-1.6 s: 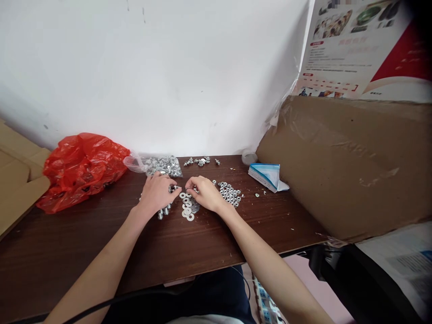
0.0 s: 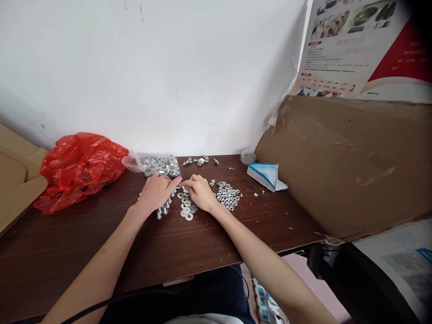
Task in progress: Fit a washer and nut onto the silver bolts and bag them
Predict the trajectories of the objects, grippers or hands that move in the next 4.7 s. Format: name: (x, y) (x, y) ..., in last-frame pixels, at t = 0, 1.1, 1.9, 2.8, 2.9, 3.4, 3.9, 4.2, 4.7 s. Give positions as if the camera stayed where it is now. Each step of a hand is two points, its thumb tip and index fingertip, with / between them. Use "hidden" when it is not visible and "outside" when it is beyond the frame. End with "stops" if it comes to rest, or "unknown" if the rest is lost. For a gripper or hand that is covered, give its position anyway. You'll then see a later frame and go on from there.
silver bolt: hidden hidden hidden hidden hidden (170, 187) (180, 176) (181, 176) (184, 177)
left hand: (180, 178)/(176, 189) (181, 181)/(178, 184) (179, 178)/(173, 187) (175, 181)/(174, 183) (175, 184)/(173, 182) (174, 188)/(173, 188) (180, 174)/(179, 174) (184, 178)/(182, 177) (181, 179)/(182, 177)
right hand: (188, 185)/(178, 185) (189, 187)/(180, 187) (187, 187)/(179, 188) (186, 184)/(179, 181) (186, 184)/(181, 181) (187, 185)/(183, 183) (184, 182)/(187, 181) (187, 178)/(190, 177) (186, 176)/(190, 176)

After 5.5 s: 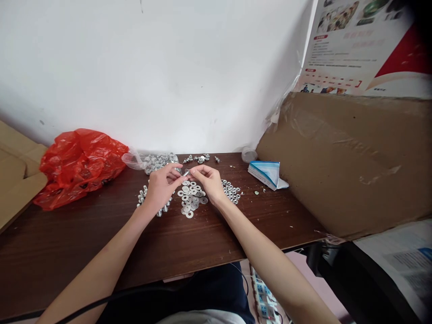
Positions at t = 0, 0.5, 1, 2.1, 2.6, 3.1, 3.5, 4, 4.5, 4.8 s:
silver bolt: (186, 173) (185, 177) (186, 178) (189, 182) (188, 176) (184, 172) (182, 172) (188, 176) (190, 179) (191, 181)
flat silver washer: (188, 173) (187, 177) (188, 178) (191, 183) (190, 180) (185, 176) (184, 178) (189, 180) hidden hidden
silver hex nut: hidden hidden hidden hidden hidden (212, 182) (213, 179) (209, 179) (190, 176) (191, 178)
left hand: (187, 178)/(184, 168) (192, 182)/(191, 175) (190, 182)/(188, 178) (193, 185)/(192, 184) (192, 184)/(196, 181) (185, 176)/(190, 176) (185, 178)/(190, 177) (189, 183)/(196, 184) (189, 184)/(197, 185) (185, 187)/(196, 186)
right hand: (190, 169)/(191, 172) (187, 175)/(188, 172) (189, 175)/(189, 170) (190, 175)/(189, 171) (190, 174)/(189, 170) (215, 178)/(213, 177) (211, 182)/(209, 178) (207, 180)/(207, 180) (191, 176)/(191, 173) (191, 178)/(192, 177)

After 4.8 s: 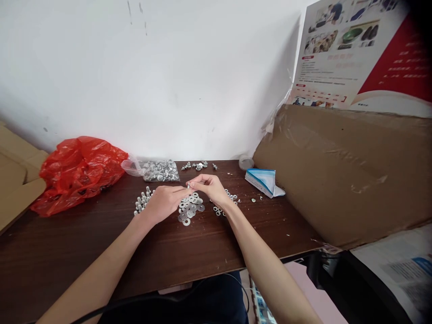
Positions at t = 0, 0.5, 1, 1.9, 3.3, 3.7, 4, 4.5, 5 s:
silver bolt: (189, 188) (190, 189) (192, 189) hidden (187, 183) (188, 184) (186, 184) (181, 185) (180, 185)
left hand: (184, 194)/(194, 193) (184, 194)/(194, 197) (186, 194)/(196, 197) (181, 191)/(193, 192) (179, 188)/(190, 188) (180, 187)/(189, 187) (185, 189)/(188, 185) (182, 186)/(185, 186) (181, 185)/(184, 185)
right hand: (189, 185)/(190, 185) (191, 188)/(193, 188) (193, 188)/(196, 186) (190, 180)/(196, 191) (189, 184)/(188, 179) (188, 186)/(189, 181) (188, 187)/(189, 182) (186, 185)/(187, 189) (185, 186)/(185, 185)

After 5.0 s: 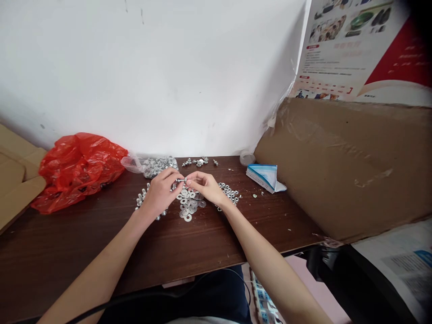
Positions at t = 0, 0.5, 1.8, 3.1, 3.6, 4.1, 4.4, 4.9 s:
right hand: (186, 182)/(186, 181) (186, 181)/(187, 185) (188, 178)/(188, 179) (198, 168)/(193, 182) (196, 169)/(192, 182) (194, 171)/(191, 180) (195, 169)/(193, 185) (192, 173)/(191, 180)

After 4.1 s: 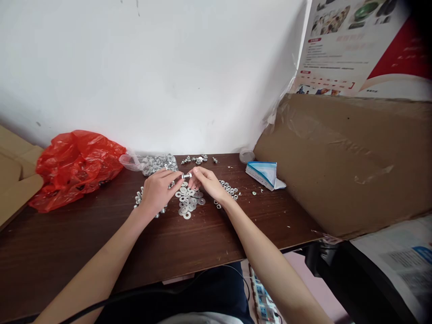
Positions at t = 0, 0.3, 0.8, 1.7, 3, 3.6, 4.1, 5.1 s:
right hand: (192, 168)/(190, 178) (193, 167)/(192, 183) (191, 170)/(190, 178) (190, 172)/(189, 176) (186, 178)/(187, 180) (189, 172)/(192, 188) stops

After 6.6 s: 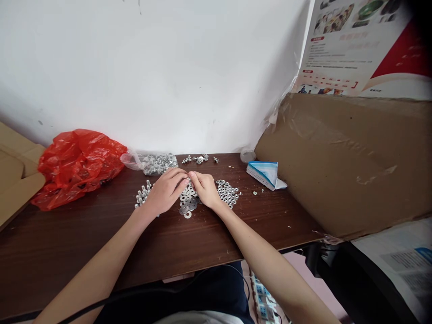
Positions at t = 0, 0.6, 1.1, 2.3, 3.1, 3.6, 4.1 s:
left hand: (188, 180)/(191, 181) (186, 179)/(190, 178) (185, 179)/(190, 177) (187, 180)/(192, 177) (189, 181)/(189, 171) (185, 179)/(187, 177) (183, 178)/(185, 174)
right hand: (190, 172)/(194, 188) (191, 172)/(195, 188) (191, 171)/(195, 187) (192, 170)/(195, 186) (196, 166)/(198, 184) (191, 170)/(192, 185) (186, 176)/(183, 174)

